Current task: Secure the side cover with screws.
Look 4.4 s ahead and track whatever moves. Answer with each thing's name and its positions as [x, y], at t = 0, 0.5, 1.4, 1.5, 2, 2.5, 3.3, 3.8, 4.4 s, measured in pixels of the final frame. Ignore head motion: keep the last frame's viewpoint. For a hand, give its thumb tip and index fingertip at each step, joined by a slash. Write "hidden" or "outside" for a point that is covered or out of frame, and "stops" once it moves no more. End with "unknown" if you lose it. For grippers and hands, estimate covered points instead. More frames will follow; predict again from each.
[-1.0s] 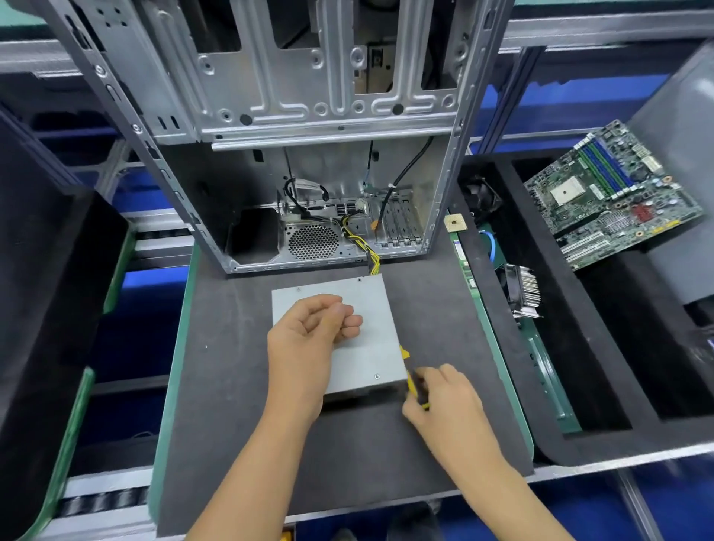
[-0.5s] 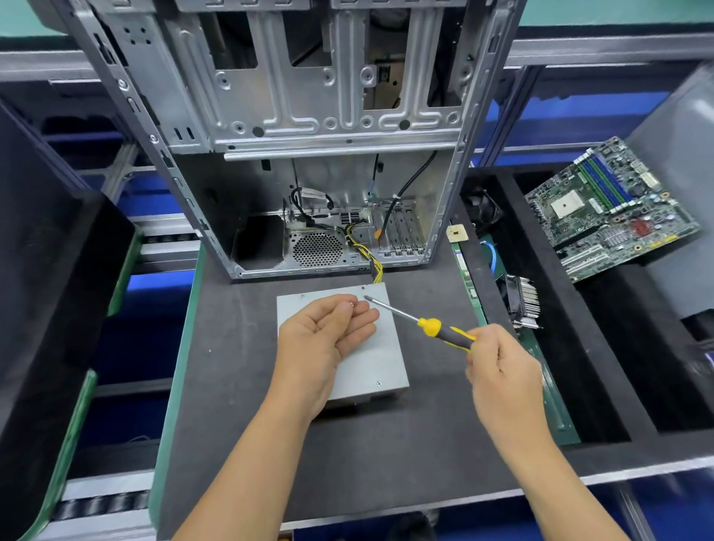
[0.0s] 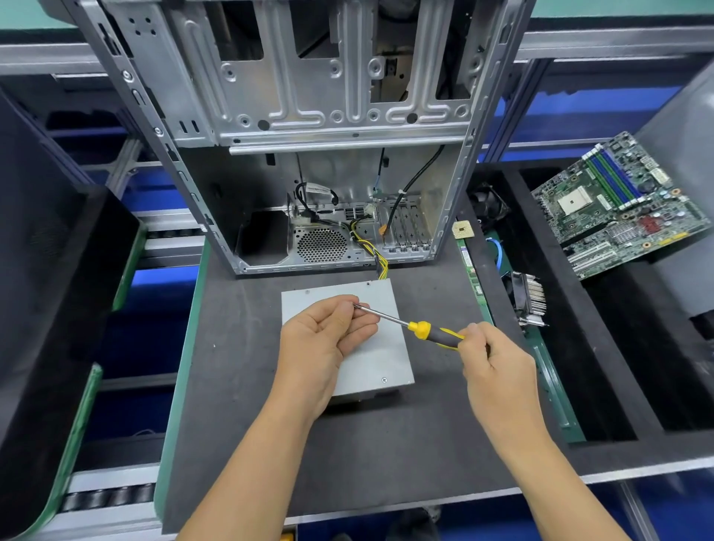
yellow and black screwdriver: [425, 331] [427, 293] [430, 258] [428, 258] [392, 244] [365, 233] [372, 238] [372, 240] [377, 245]
small metal screw: [357, 306] [359, 290] [376, 280] [373, 279] [364, 278] stops
left hand: [345, 305]/[357, 304] [350, 287]/[361, 286] [375, 293]/[370, 274] [375, 293]/[370, 275] [369, 284]/[368, 274] [361, 279]/[365, 279] [370, 284]/[364, 277] stops
right hand: [472, 332]/[475, 363] [442, 282]/[453, 294] [439, 236]/[460, 243] [436, 234]/[456, 241] [386, 228]/[402, 218] [351, 224]/[359, 210] [370, 210]/[372, 213] [353, 218]/[374, 210] [362, 238]/[380, 216]

